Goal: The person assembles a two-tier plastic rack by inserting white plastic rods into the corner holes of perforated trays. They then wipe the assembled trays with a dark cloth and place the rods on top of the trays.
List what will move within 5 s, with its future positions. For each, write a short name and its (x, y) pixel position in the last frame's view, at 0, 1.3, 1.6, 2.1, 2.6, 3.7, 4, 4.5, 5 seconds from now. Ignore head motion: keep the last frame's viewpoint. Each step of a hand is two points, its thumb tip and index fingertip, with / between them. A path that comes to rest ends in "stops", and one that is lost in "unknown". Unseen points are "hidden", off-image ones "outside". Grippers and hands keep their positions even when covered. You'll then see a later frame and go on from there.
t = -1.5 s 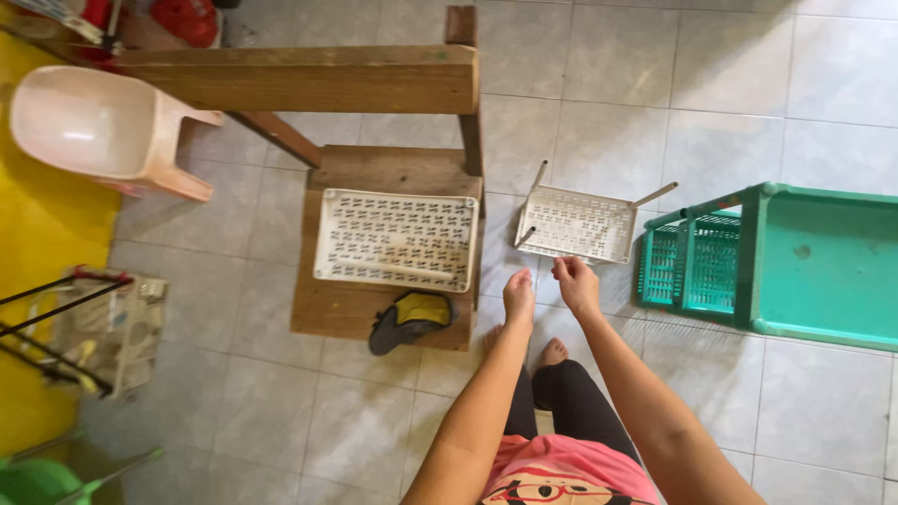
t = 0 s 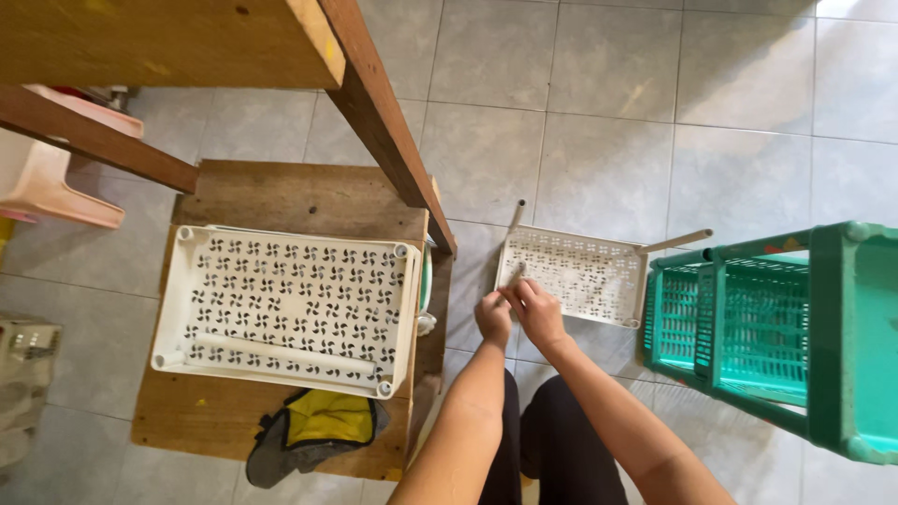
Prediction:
white plastic rod: (514, 279) (308, 292) (314, 312) (311, 244) stops
white plastic rod: (516, 216) (516, 216) (516, 216) (516, 216) (516, 216) (521, 220) (524, 220) (541, 192) (537, 217)
left hand: (508, 299)/(507, 292) (291, 332)/(297, 317) (300, 334)/(303, 315) (519, 316)/(526, 308) (512, 257)/(510, 251) (512, 251)/(513, 250) (514, 251)/(514, 243) (517, 249)/(514, 238) (520, 254)/(525, 243)
right hand: (505, 293)/(515, 294) (328, 325)/(309, 311) (334, 316)/(327, 303) (599, 328)/(595, 320) (535, 251)/(541, 239) (516, 241)/(522, 237) (520, 241)/(520, 235) (527, 222)/(526, 213) (531, 263)/(535, 251)

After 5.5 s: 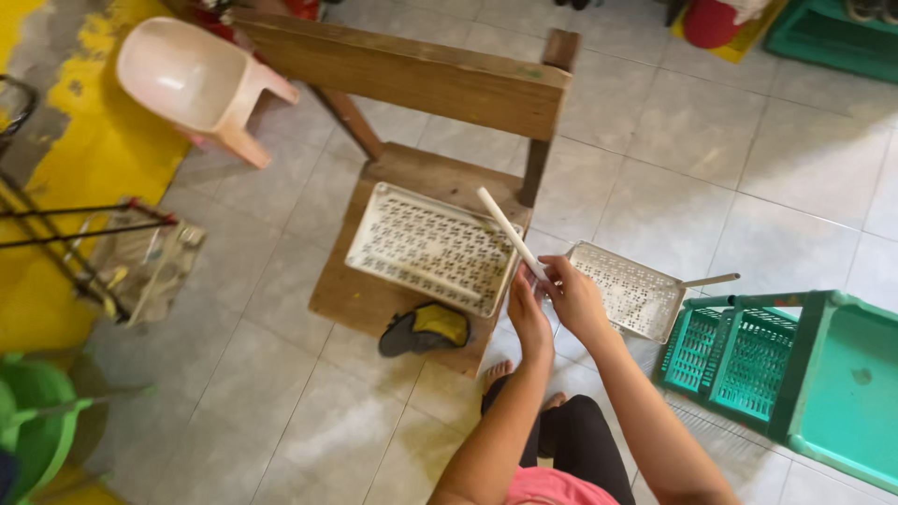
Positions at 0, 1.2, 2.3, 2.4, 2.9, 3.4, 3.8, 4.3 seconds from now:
white plastic rod: (512, 234) (447, 234) stops
white plastic rod: (711, 281) (711, 281) (684, 290) (682, 291) (683, 294) (686, 294) (709, 285) (690, 271)
left hand: (517, 280)/(524, 262) (574, 279)/(588, 281) (652, 304)/(660, 290) (650, 305)/(658, 291) (651, 307)/(659, 293) (652, 310)/(659, 297) (654, 320)/(657, 296) (644, 287)/(649, 279)
right hand: (543, 281)/(545, 262) (595, 298)/(597, 289) (664, 303)/(670, 295) (665, 303)/(669, 297) (662, 301)/(669, 299) (663, 300)/(671, 302) (672, 290)/(681, 295) (651, 297)/(664, 290)

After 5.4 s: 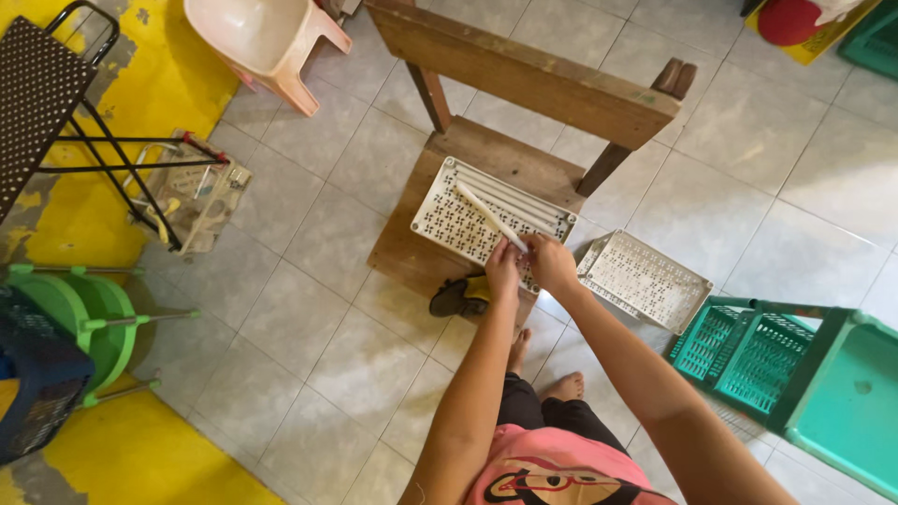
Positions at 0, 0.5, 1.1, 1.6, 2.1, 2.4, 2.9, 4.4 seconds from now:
white perforated tray: (647, 282) (647, 282) (647, 282) (647, 282) (668, 300) (669, 305) (650, 302) (658, 290)
left hand: (514, 243)/(516, 232) (507, 250)/(511, 243) (627, 339)/(630, 340) (584, 286)/(599, 287) (601, 280)/(612, 282) (600, 275)/(607, 279) (625, 331)/(632, 327) (638, 341)/(644, 336)
right hand: (529, 257)/(522, 236) (526, 254)/(521, 240) (640, 343)/(639, 338) (610, 307)/(616, 290) (608, 297)/(607, 287) (612, 296)/(610, 284) (674, 343)/(678, 346) (667, 336)/(655, 338)

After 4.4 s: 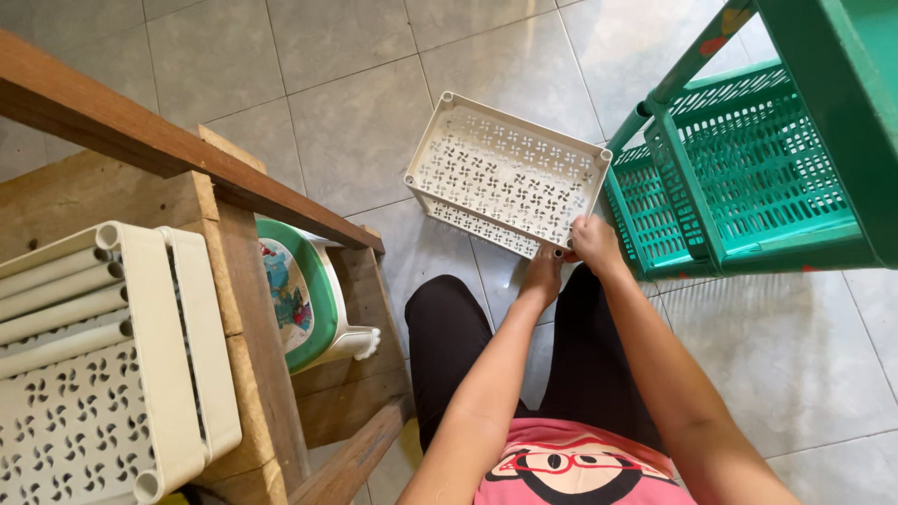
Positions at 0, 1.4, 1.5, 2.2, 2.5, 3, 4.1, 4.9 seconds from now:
white perforated tray: (508, 173) (486, 161) (487, 163) (489, 159) (489, 161) (469, 184) (471, 193) (472, 194)
left hand: (558, 256)/(559, 242) (515, 256)/(514, 252) (516, 257)/(516, 256) (489, 248)/(493, 245) (463, 238)/(462, 249) (524, 247)/(523, 249) (544, 258)/(545, 255) (548, 260)/(549, 261)
right hand: (579, 216)/(572, 233) (517, 224)/(524, 243) (521, 223)/(526, 245) (503, 226)/(505, 245) (544, 179)/(556, 189) (564, 199)/(552, 209) (549, 222)/(553, 239) (544, 225)/(542, 237)

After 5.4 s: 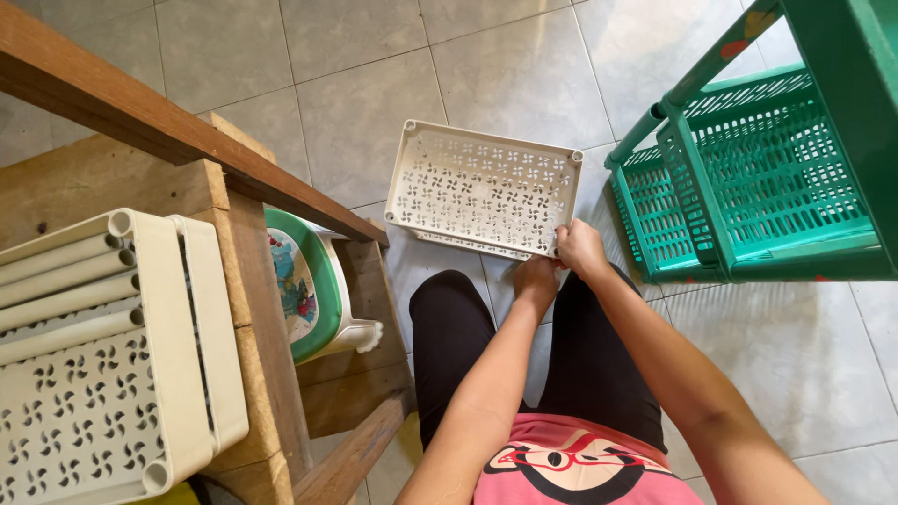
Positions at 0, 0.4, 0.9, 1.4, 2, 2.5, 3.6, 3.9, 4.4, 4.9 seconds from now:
white perforated tray: (484, 189) (486, 186) (482, 191) (479, 193) (471, 178) (471, 188) (471, 155) (486, 173) (508, 197) (505, 202)
left hand: (554, 268)/(563, 267) (552, 269)/(554, 266) (555, 269)/(553, 270) (535, 261)/(535, 252) (521, 227)/(536, 245) (480, 250)/(492, 241) (433, 204)/(438, 201) (436, 210)/(440, 210) (449, 209)/(444, 214) (428, 232)/(414, 237)
right hand: (562, 226)/(563, 239) (557, 225)/(555, 239) (561, 221)/(562, 236) (544, 240)/(544, 251) (536, 234)/(533, 251) (537, 232)/(549, 259) (556, 221)/(543, 211) (553, 207)/(539, 217) (583, 154)/(582, 157) (596, 176)/(591, 189)

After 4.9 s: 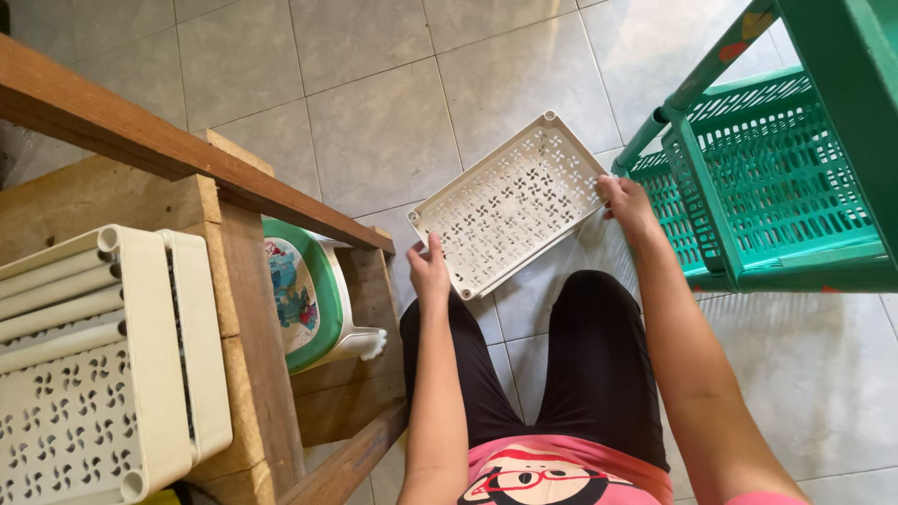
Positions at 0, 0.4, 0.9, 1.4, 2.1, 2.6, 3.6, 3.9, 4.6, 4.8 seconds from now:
white perforated tray: (509, 205) (511, 193) (506, 207) (508, 201) (502, 200) (560, 168) outside outside outside outside
left hand: (432, 237)/(419, 242) (427, 219)/(425, 210) (413, 217)/(422, 215) (407, 219)/(416, 217) (403, 212)/(407, 206) (397, 192)/(398, 185) outside outside outside outside
right hand: (601, 177)/(597, 190) (607, 177)/(601, 194) (576, 159)/(570, 143) (575, 160)/(573, 146) (604, 154)/(582, 154) (718, 123)/(713, 100) (130, 358)/(155, 283) (115, 361)/(134, 291) (74, 304)/(116, 295) (139, 311)/(187, 306)

